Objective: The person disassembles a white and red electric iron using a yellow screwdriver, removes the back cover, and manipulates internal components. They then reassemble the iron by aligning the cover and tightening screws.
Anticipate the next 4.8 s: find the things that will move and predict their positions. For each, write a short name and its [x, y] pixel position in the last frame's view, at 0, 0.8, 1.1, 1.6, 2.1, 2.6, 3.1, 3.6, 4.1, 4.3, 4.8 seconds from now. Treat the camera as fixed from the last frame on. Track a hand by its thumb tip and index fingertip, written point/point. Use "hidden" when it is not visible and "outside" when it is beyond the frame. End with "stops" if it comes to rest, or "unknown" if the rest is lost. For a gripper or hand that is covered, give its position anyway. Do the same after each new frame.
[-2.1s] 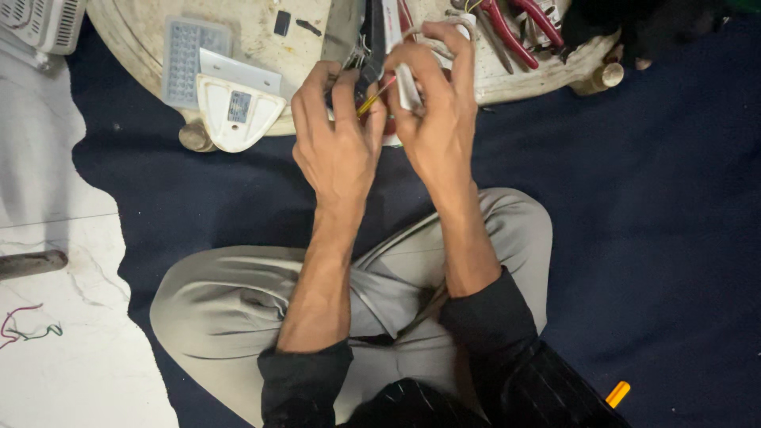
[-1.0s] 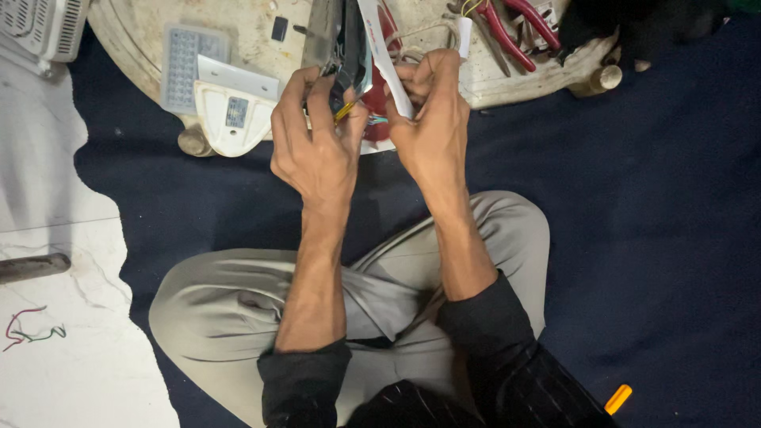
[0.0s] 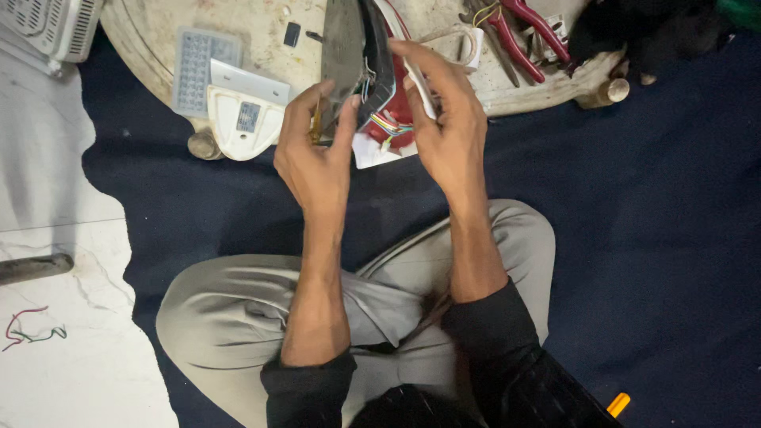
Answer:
white and red electric iron: [375, 69] [374, 64] [373, 63] [372, 68] [372, 61] [386, 72] [388, 75] [390, 80] [395, 57] [392, 61] [397, 66]
yellow screwdriver: [315, 122] [325, 122] [310, 109] [312, 108] [310, 113] [333, 134] [347, 89] [327, 111] [329, 96] [315, 101] [315, 107]
left hand: [352, 99]/[326, 83] [342, 99]/[327, 94] [354, 93]/[315, 112] [340, 85]/[318, 115] [341, 95]/[321, 118] [390, 131]/[335, 121] [406, 88]/[323, 71] [391, 123]/[332, 58] [394, 124]/outside [382, 124]/[319, 7] [387, 130]/[325, 28]
right hand: [409, 79]/[400, 39] [411, 99]/[385, 76] [409, 107]/[383, 85] [385, 136]/[380, 101] [381, 127]/[389, 104] [403, 68]/[431, 16] [406, 77]/[421, 36] [399, 75]/outside [407, 71]/outside [396, 81]/outside [404, 75]/outside

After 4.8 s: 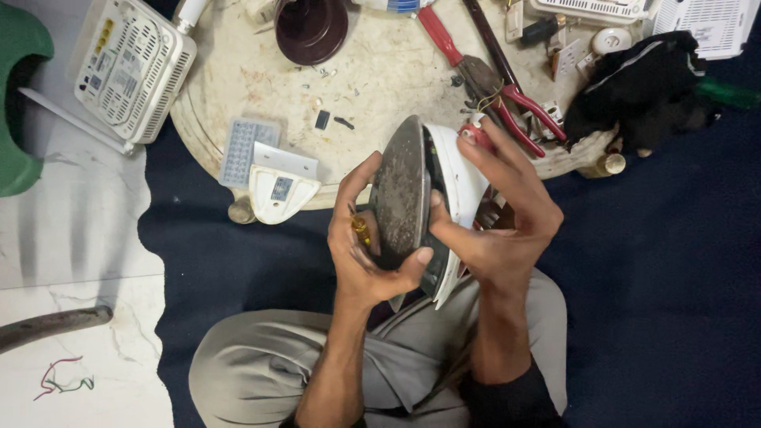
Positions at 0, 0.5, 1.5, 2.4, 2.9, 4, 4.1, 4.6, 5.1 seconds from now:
white and red electric iron: [434, 196] [436, 203] [414, 218] [422, 219] [405, 216] [390, 209] [372, 209] [373, 201] [395, 218]
yellow screwdriver: [360, 227] [355, 226] [363, 261] [381, 254] hidden [329, 240] [306, 235] [327, 219] [353, 230]
left hand: [424, 249]/[370, 161] [412, 256]/[369, 167] [405, 269]/[350, 211] [416, 255]/[371, 199] [359, 210]/[356, 180] [358, 203]/[328, 186] [326, 197]/[296, 178] [369, 192]/[338, 164] [400, 215]/[365, 185]
right hand: [439, 201]/[469, 140] [430, 209]/[485, 154] [414, 252]/[458, 152] [444, 206]/[451, 175] [430, 206]/[446, 173] [413, 227]/[410, 184] [421, 208]/[410, 167] [388, 229]/[380, 180] [401, 194]/[399, 143]

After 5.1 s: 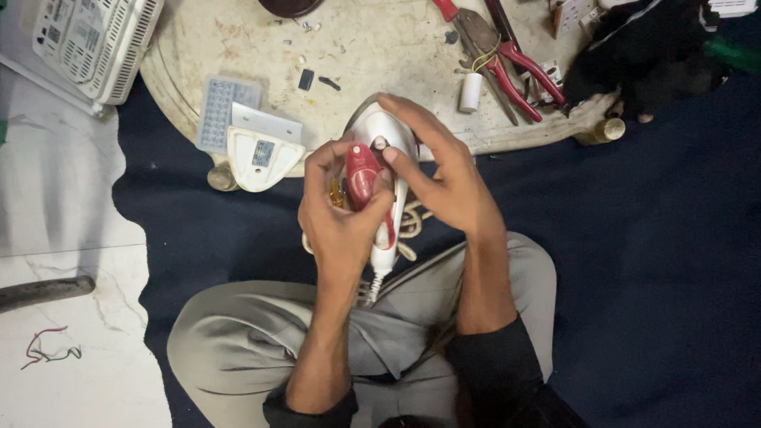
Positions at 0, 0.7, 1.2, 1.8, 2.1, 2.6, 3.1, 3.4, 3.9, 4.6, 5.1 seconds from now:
white and red electric iron: [380, 181] [378, 178] [384, 174] [368, 159] [385, 140] [391, 173] [387, 177] [388, 174] [384, 177] [375, 167] [379, 178]
yellow screwdriver: [337, 194] [329, 191] [354, 187] [403, 147] [395, 118] [380, 107] [369, 108] [367, 102] [365, 102] [356, 145] [349, 112]
left hand: [386, 178]/[348, 146] [376, 169]/[343, 129] [367, 178]/[359, 135] [405, 182]/[388, 156] [388, 172]/[384, 133] [381, 157]/[370, 116] [365, 155]/[360, 124] [366, 136]/[355, 117] [371, 148]/[362, 121] [363, 172]/[347, 149] [358, 136]/[333, 110]
right hand: [387, 156]/[384, 101] [397, 134]/[395, 88] [390, 150]/[379, 120] [402, 168]/[390, 94] [391, 156]/[398, 89] [393, 140]/[402, 91] [391, 135]/[404, 99] [391, 135]/[413, 105] [383, 144]/[381, 98] [369, 156]/[382, 98] [376, 151]/[378, 94]

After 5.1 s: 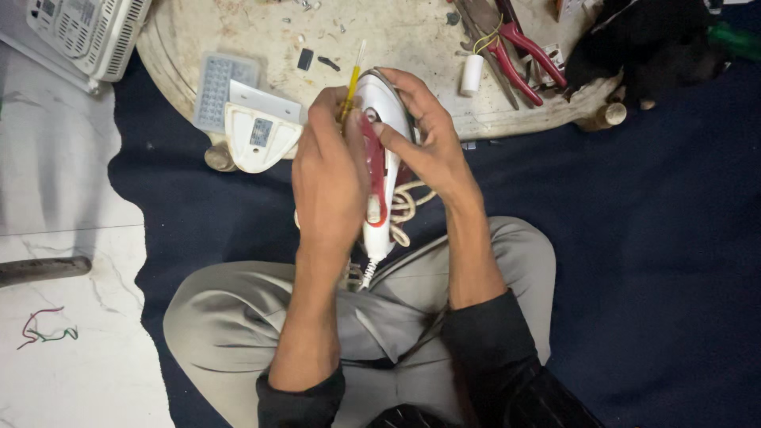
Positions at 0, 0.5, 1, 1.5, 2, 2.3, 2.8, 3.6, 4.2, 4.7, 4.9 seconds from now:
white and red electric iron: [380, 160] [379, 162] [377, 163] [366, 160] [361, 161] [354, 164] [351, 144] [353, 119] stops
yellow screwdriver: [351, 90] [348, 101] [326, 111] [314, 103] [314, 101] [286, 102] [335, 158] [339, 123] [344, 121] [337, 127] [338, 125]
left hand: [360, 115]/[334, 88] [360, 108]/[350, 98] [340, 112]/[335, 104] [327, 113]/[331, 99] [328, 104]/[330, 90] [302, 109]/[299, 90] [341, 180]/[326, 145] [347, 143]/[335, 131] [356, 128]/[330, 123] [350, 136]/[326, 131] [350, 136]/[327, 124]
right hand: [377, 134]/[381, 75] [379, 121]/[396, 71] [378, 119]/[411, 89] [362, 128]/[377, 110] [345, 204]/[357, 147] [345, 202]/[350, 145] [348, 175]/[360, 130] [342, 175]/[357, 133] [328, 182]/[348, 131] stops

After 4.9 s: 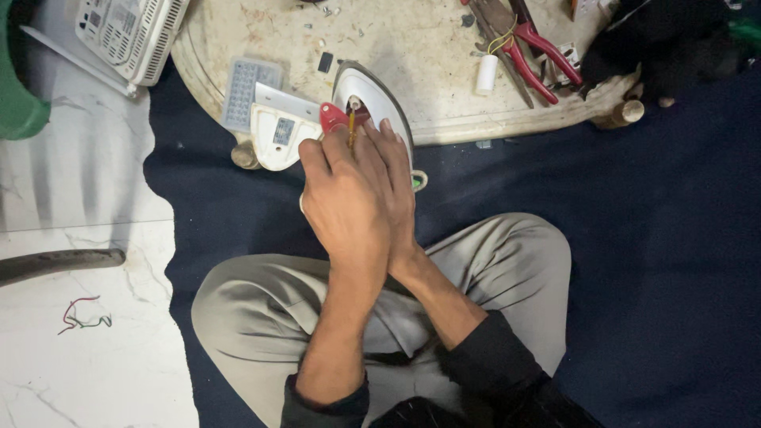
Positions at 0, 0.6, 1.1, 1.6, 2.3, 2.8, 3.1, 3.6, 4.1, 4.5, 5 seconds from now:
left hand: [364, 138]/[342, 127] [366, 139]/[344, 125] [365, 129]/[352, 129] [372, 119]/[349, 121] [349, 110]/[331, 123] [370, 130]/[348, 126] [361, 121]/[330, 118] [364, 124]/[344, 118] [357, 138]/[336, 120] [354, 117]/[335, 120] [361, 127]/[344, 121]
right hand: [340, 182]/[361, 134] [337, 182]/[360, 131] [340, 181]/[363, 130] [346, 181]/[373, 126] [345, 179]/[374, 133] [345, 169]/[387, 122] [342, 171]/[384, 125] [331, 183]/[369, 132] [326, 185]/[379, 129] [327, 180]/[376, 127] [334, 171]/[354, 138]

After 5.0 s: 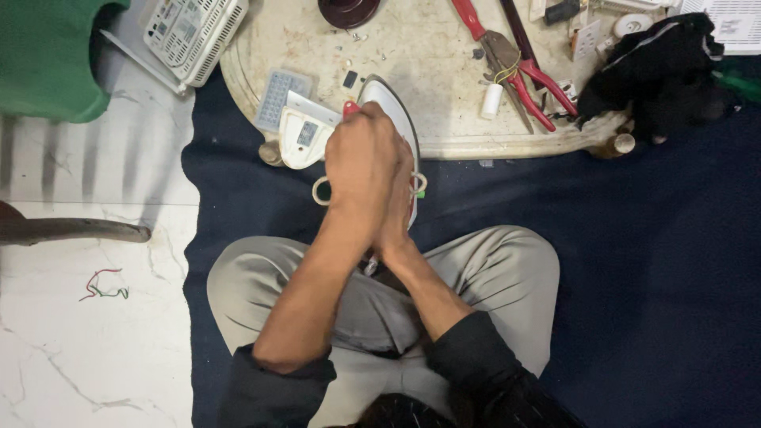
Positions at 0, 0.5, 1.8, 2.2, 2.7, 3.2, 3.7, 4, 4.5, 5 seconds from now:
yellow screwdriver: hidden hidden hidden hidden hidden hidden hidden hidden [364, 112] [352, 128]
left hand: [383, 131]/[369, 124] [383, 130]/[369, 119] [381, 130]/[361, 121] [379, 141]/[367, 126] [372, 141]/[359, 126] [368, 138]/[347, 124] [386, 138]/[349, 118] [372, 130]/[353, 123] [380, 122]/[347, 115] [361, 139]/[333, 135]
right hand: [355, 165]/[376, 142] [357, 166]/[401, 131] [353, 174]/[401, 134] [349, 172]/[367, 149] [346, 174]/[386, 141] [341, 173]/[375, 129] [343, 168]/[374, 122] [340, 166]/[395, 118] [347, 169]/[385, 127] [345, 172]/[362, 134]

